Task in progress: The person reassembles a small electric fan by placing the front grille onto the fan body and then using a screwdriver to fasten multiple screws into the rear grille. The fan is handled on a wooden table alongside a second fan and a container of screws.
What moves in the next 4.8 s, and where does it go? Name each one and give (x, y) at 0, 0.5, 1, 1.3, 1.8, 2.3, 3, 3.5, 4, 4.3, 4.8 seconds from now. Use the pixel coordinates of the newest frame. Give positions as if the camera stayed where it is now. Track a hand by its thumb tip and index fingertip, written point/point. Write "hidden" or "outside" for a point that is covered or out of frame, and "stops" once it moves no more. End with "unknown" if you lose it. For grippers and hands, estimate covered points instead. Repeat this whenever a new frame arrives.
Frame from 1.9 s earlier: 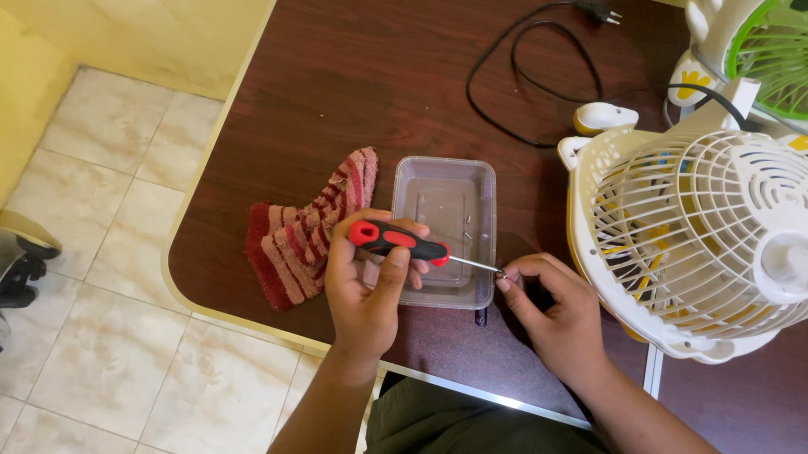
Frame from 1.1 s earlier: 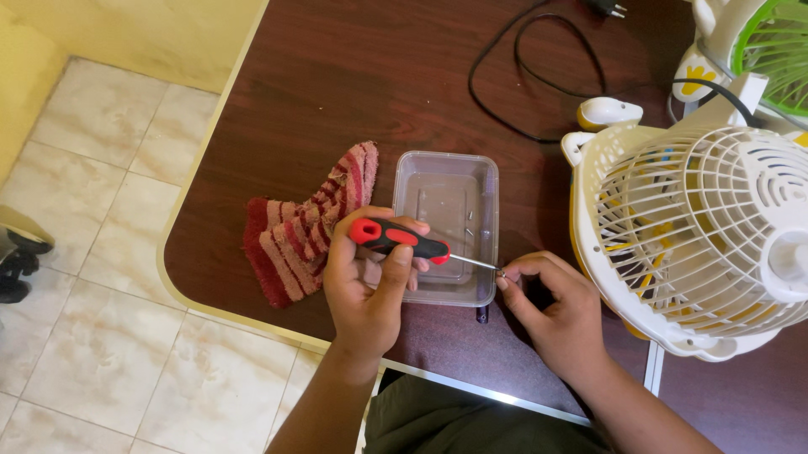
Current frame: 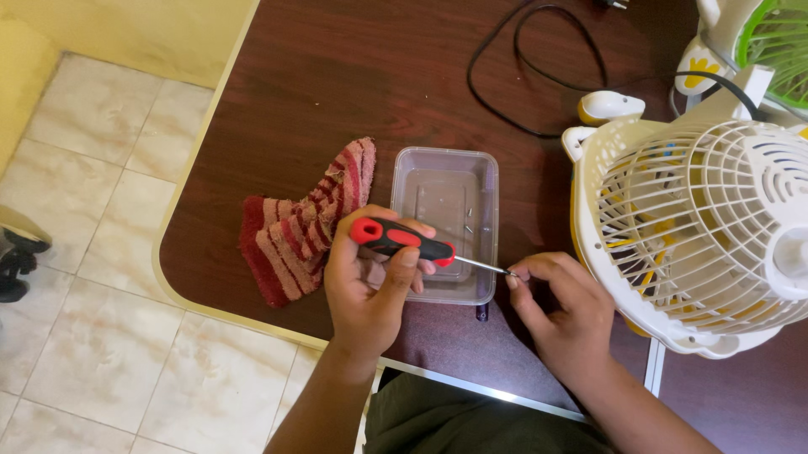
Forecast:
red and black screwdriver: (417, 245) (413, 243) (413, 238) (413, 240) (488, 267) (554, 282) (575, 281) (616, 300) (650, 314) (664, 317) (680, 321)
small metal screw: (513, 274) (514, 277) (518, 274) (530, 271) (608, 315) (665, 334) (670, 326) (695, 324) (709, 315) (722, 312) (729, 313)
left hand: (412, 252)/(395, 218) (394, 244)/(382, 212) (384, 234)/(379, 208) (380, 237)/(372, 204) (460, 266)/(448, 226) (534, 278)/(521, 242) (562, 280)/(549, 244) (616, 316)/(603, 260) (656, 332)/(648, 272) (670, 341)/(665, 279) (693, 345)/(695, 284)
right hand: (513, 280)/(521, 271) (501, 289)/(516, 257) (552, 305)/(535, 294) (603, 317)/(563, 320) (681, 342)/(634, 369) (742, 332)/(713, 353) (745, 321)/(772, 276) (726, 323)/(751, 278) (719, 325)/(742, 281) (719, 327)/(741, 284) (729, 327)/(747, 282)

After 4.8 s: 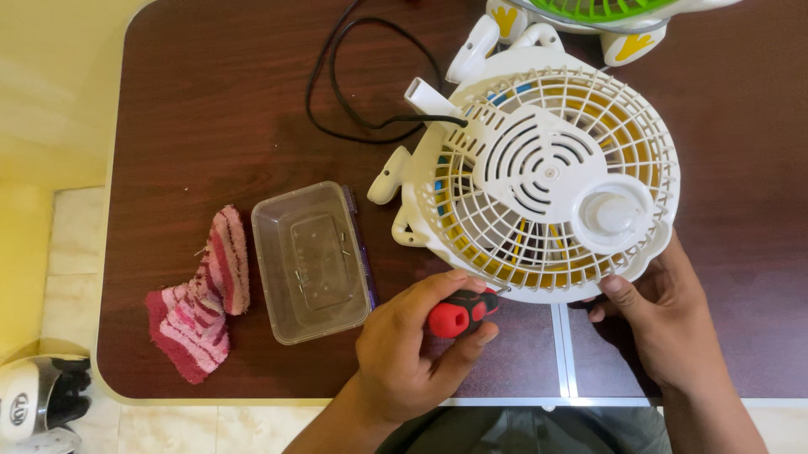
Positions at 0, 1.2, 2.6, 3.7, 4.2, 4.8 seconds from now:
red and black screwdriver: (465, 311) (477, 306) (472, 310) (474, 300) (487, 330) (344, 290)
left hand: (496, 327)/(456, 276) (500, 325)/(474, 284) (501, 328)/(507, 314) (487, 318)/(499, 307) (494, 341)/(526, 351) (331, 306)/(294, 268)

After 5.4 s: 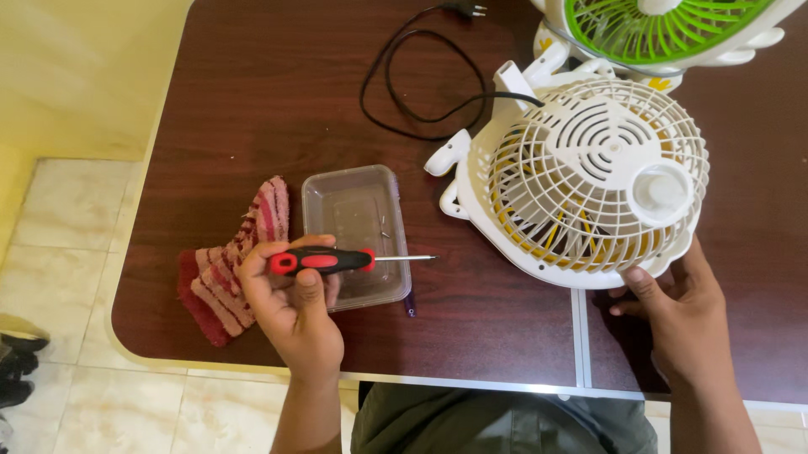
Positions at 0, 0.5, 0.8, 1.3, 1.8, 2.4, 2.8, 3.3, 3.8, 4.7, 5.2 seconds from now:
red and black screwdriver: (341, 260) (342, 267) (341, 271) (253, 259) (277, 236) (280, 233) (280, 242) (299, 256) (296, 253) (304, 254) (311, 254)
white and yellow fan: (585, 179) (584, 175) (565, 177) stops
small metal screw: hidden hidden hidden hidden (364, 228) (364, 226) (389, 235) (441, 256) (441, 254) (436, 252) (426, 248)
left hand: (308, 273)/(288, 250) (315, 279)/(291, 250) (315, 277)/(294, 245) (217, 277)/(208, 250) (275, 247)/(252, 223) (278, 246)/(257, 220) (255, 259)/(242, 229) (274, 277)/(268, 241) (272, 274)/(265, 238) (278, 264)/(275, 236) (265, 259)/(271, 235)
right hand: (629, 266)/(653, 221) (628, 276)/(718, 218) (630, 295)/(704, 264) (445, 308)/(437, 286) (414, 264)/(408, 251) (419, 266)/(416, 258) (422, 264)/(422, 240) (422, 260)/(423, 252) (423, 258)/(423, 253) (423, 257)/(425, 251) (446, 286)/(444, 257)

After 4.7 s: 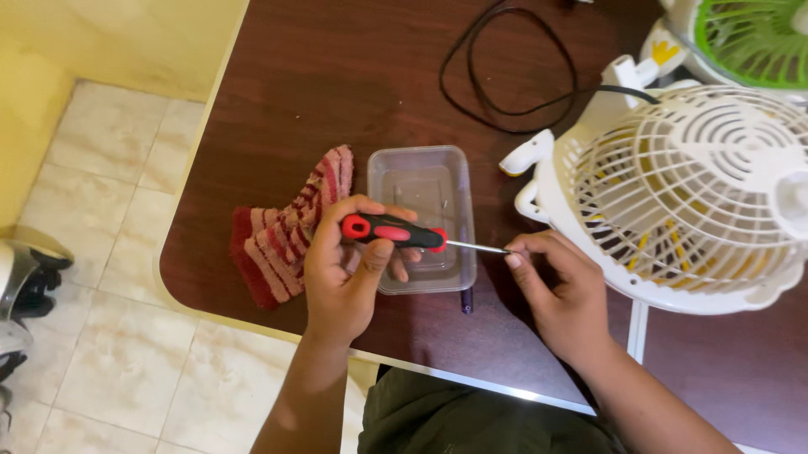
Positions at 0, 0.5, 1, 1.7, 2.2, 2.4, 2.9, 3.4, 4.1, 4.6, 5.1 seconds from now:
red and black screwdriver: (409, 235) (419, 236) (447, 241) (482, 240) (487, 243) (492, 254) (503, 264) (544, 269) (576, 278) (600, 290) (636, 313)
white and yellow fan: (688, 195) (688, 195) (688, 195) (672, 201) (678, 201) (674, 198) (671, 201) (670, 199) (676, 198) stops
small metal screw: (509, 252) (522, 249) (547, 250) (559, 250) (564, 254) (570, 274) (577, 288) (584, 290) (589, 290) (591, 290) hidden
left hand: (384, 240)/(379, 210) (379, 234)/(379, 208) (410, 240)/(402, 210) (456, 238)/(444, 214) (459, 244)/(444, 216) (468, 254)/(453, 223) (483, 267)/(456, 224) (533, 285)/(510, 229) (579, 299)/(559, 239) (611, 320)/(603, 257) (642, 348)/(658, 289)
right hand: (513, 258)/(515, 251) (535, 292)/(540, 262) (704, 281)/(786, 250) (695, 290)/(792, 258) (739, 282)/outside (772, 284)/outside (664, 309)/(683, 268) (653, 291)/(664, 258) (654, 293)/(660, 263) stops

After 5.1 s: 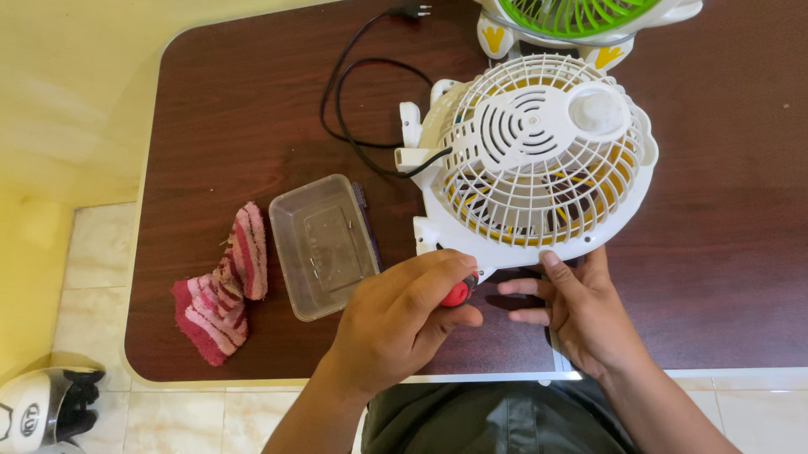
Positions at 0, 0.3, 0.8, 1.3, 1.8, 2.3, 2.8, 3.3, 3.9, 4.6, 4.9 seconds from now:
red and black screwdriver: (461, 289) (467, 292) (460, 293) (459, 286) (460, 280) (449, 267) (445, 254) (436, 256) (439, 267) (434, 254) (450, 263)
left hand: (485, 318)/(462, 264) (492, 319)/(473, 264) (487, 321)/(462, 264) (483, 317)/(455, 260) (481, 307)/(459, 252) (455, 283)/(441, 238) (449, 276)/(432, 222) (444, 277)/(420, 232) (455, 275)/(429, 243) (435, 273)/(414, 234) (450, 274)/(434, 244)

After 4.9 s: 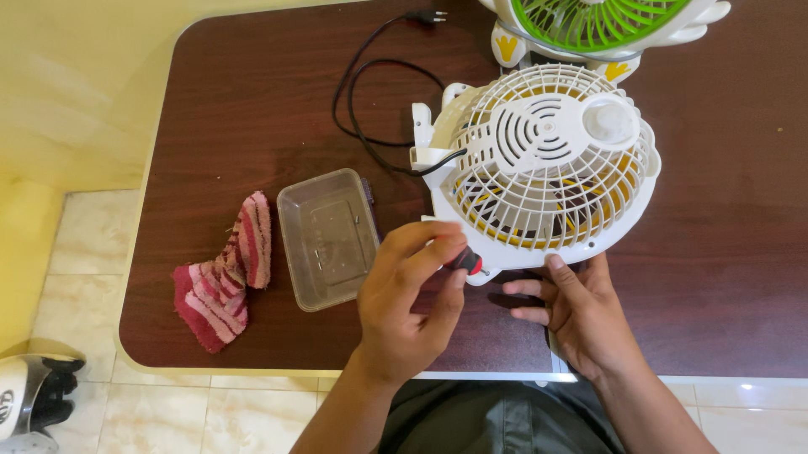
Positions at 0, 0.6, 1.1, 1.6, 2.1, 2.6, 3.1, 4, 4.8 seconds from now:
left hand: (463, 270)/(451, 239) (462, 283)/(444, 256) (453, 264)/(437, 240) (494, 288)/(457, 248) (479, 291)/(457, 243) (458, 260)/(434, 232) (496, 291)/(456, 243) (484, 278)/(458, 239) (481, 272)/(493, 241)

